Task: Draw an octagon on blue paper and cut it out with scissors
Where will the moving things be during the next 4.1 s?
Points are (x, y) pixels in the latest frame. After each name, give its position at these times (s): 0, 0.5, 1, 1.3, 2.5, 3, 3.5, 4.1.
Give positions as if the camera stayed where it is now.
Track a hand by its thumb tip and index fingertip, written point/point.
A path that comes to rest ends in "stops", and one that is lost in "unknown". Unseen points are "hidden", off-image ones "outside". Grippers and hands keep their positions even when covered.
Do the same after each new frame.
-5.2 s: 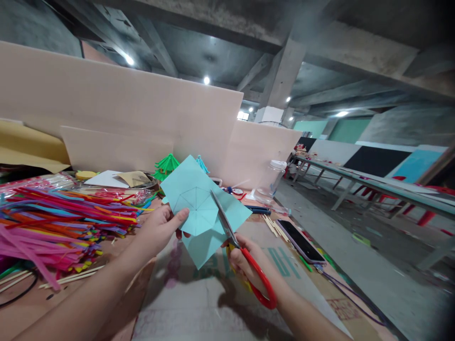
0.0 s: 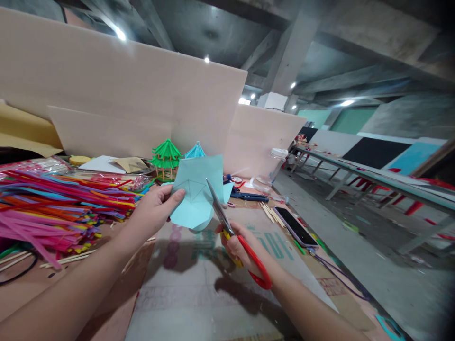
blue paper sheet: (208, 180) (207, 178) (207, 178) (207, 178) hidden (207, 177) (210, 175) (218, 188)

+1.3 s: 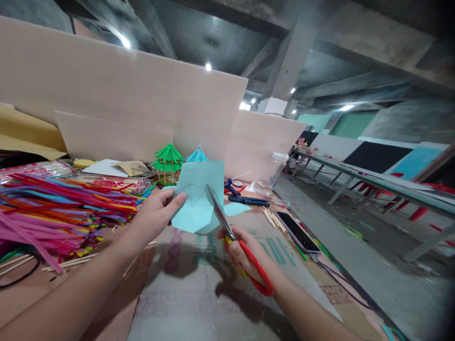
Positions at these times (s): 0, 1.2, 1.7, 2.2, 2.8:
blue paper sheet: (208, 182) hidden (209, 181) (212, 180) (219, 192)

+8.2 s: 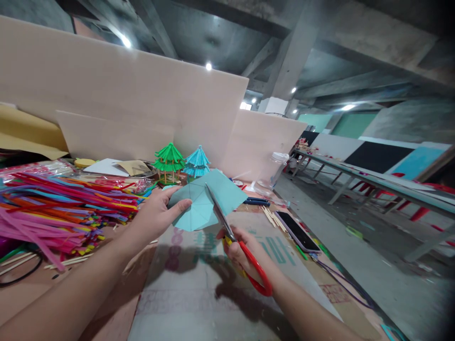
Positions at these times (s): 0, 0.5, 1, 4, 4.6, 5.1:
blue paper sheet: hidden hidden (221, 195) hidden (225, 209) (222, 206)

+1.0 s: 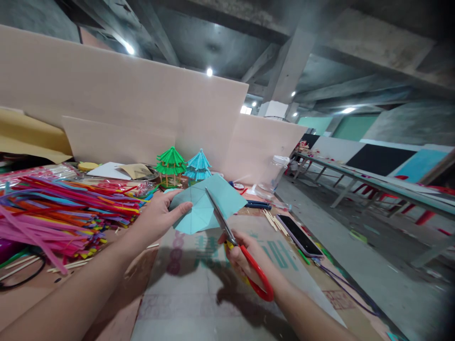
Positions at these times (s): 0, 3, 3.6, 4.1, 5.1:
blue paper sheet: (223, 198) hidden (227, 212) (224, 210) (223, 210)

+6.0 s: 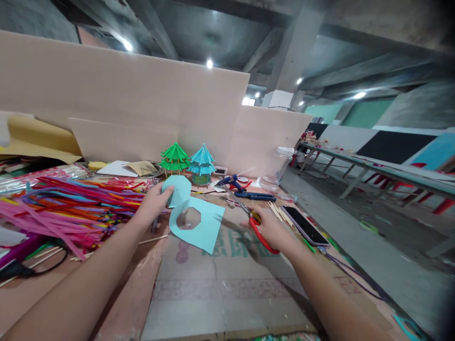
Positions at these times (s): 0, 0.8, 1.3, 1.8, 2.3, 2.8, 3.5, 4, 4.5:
blue paper octagon: (176, 191) (178, 191) (179, 192) (179, 190) (176, 187) (179, 189) (188, 193) (198, 211) (203, 222)
blue paper sheet: (204, 225) (199, 229) (197, 231) (193, 224) (212, 221) (245, 230) hidden hidden hidden
smartphone with lanyard: (304, 225) (304, 225) (304, 225) (304, 225) (304, 225) (304, 225) (304, 225) (299, 220) (256, 219)
left hand: (176, 187)/(175, 185) (176, 188)/(175, 185) (175, 188)/(173, 184) (177, 188)/(175, 186) (174, 184)/(173, 183) (178, 186)/(177, 186) (187, 190)/(184, 194) (201, 203)/(195, 210) (201, 216)/(199, 220)
right hand: (241, 222)/(243, 211) (195, 232)/(203, 207) (201, 215)/(202, 204) (200, 207)/(202, 201) (213, 200)/(217, 193) (248, 223)/(248, 223) outside/(330, 337) (296, 221)/(298, 217) (254, 231)/(260, 219)

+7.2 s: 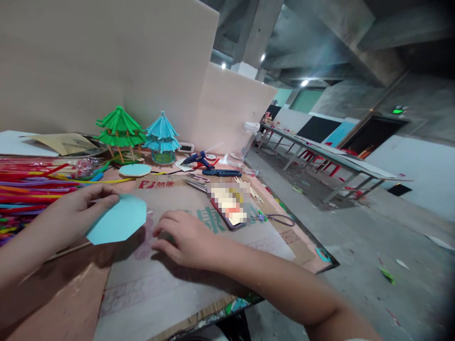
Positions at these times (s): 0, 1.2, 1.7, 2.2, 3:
blue paper octagon: (117, 219) (100, 212) (134, 224) hidden hidden
printed cardboard mat: (192, 237) (193, 236) (197, 238) (199, 241) (209, 229)
left hand: (123, 196)/(119, 201) (100, 200)/(97, 197) (129, 211)/(129, 207) unknown
right hand: (150, 247)/(154, 237) (110, 243)/(127, 255) (119, 229)/(139, 243) (117, 236)/(133, 249) (171, 265)/(167, 262)

